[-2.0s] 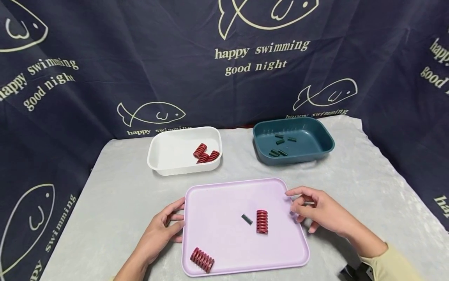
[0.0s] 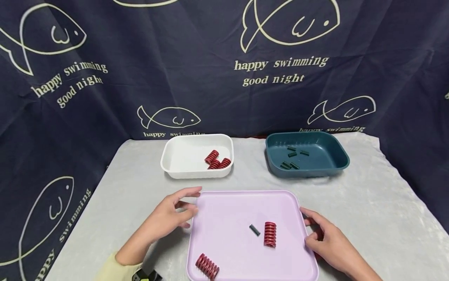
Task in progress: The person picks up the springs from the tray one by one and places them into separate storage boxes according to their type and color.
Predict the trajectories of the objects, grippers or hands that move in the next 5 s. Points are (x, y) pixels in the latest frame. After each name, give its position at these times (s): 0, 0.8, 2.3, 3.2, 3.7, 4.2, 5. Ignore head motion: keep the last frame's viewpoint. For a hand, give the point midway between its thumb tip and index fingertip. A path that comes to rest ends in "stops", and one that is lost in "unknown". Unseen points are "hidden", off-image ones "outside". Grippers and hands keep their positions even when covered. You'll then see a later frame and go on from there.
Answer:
large red spring: (270, 234) (270, 234) (268, 233) (262, 217) (234, 189) (207, 165) (193, 154)
left hand: (204, 201) (263, 217) (276, 238) (270, 217) (241, 188) (210, 162) (196, 151)

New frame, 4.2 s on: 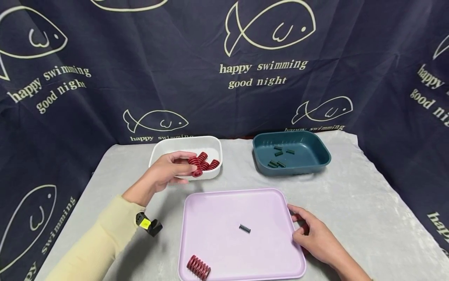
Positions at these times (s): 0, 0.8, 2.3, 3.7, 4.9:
large red spring: (196, 166) (181, 156) (179, 163) stops
left hand: (199, 163) (185, 153) (182, 155) (200, 226) (200, 270)

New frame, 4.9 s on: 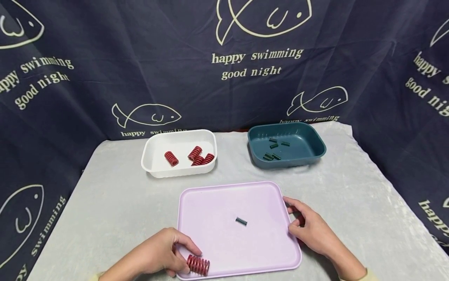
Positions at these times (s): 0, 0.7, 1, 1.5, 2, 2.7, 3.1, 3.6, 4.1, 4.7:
large red spring: (198, 265) (198, 256) (199, 245) (195, 216) (186, 181) (181, 147) (183, 142) (183, 148) (185, 149) (185, 152)
left hand: (196, 267) (198, 256) (198, 244) (195, 216) (185, 180) (180, 147) (182, 141) (184, 146) (186, 148) (184, 140)

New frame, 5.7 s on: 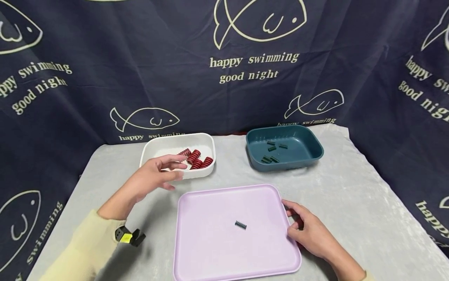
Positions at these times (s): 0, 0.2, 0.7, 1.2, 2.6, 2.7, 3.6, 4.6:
small dark green spring: (241, 225) (241, 225) (241, 225) (241, 225) (241, 225) (241, 225) (240, 224) (248, 216)
left hand: (188, 168) (188, 179) (183, 208) (182, 223) stops
right hand: (291, 216) (291, 216) (290, 217) (290, 216) (268, 217) (264, 219) (243, 228) (254, 218)

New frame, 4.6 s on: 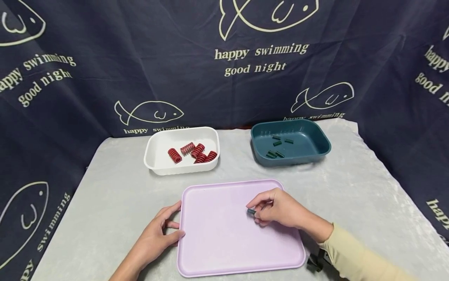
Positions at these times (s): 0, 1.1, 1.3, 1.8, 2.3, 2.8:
small dark green spring: (251, 212) (271, 144) (272, 141) (276, 133) (283, 136) (286, 146)
right hand: (258, 214) (276, 146) (278, 142) (282, 133) (287, 137) (292, 146)

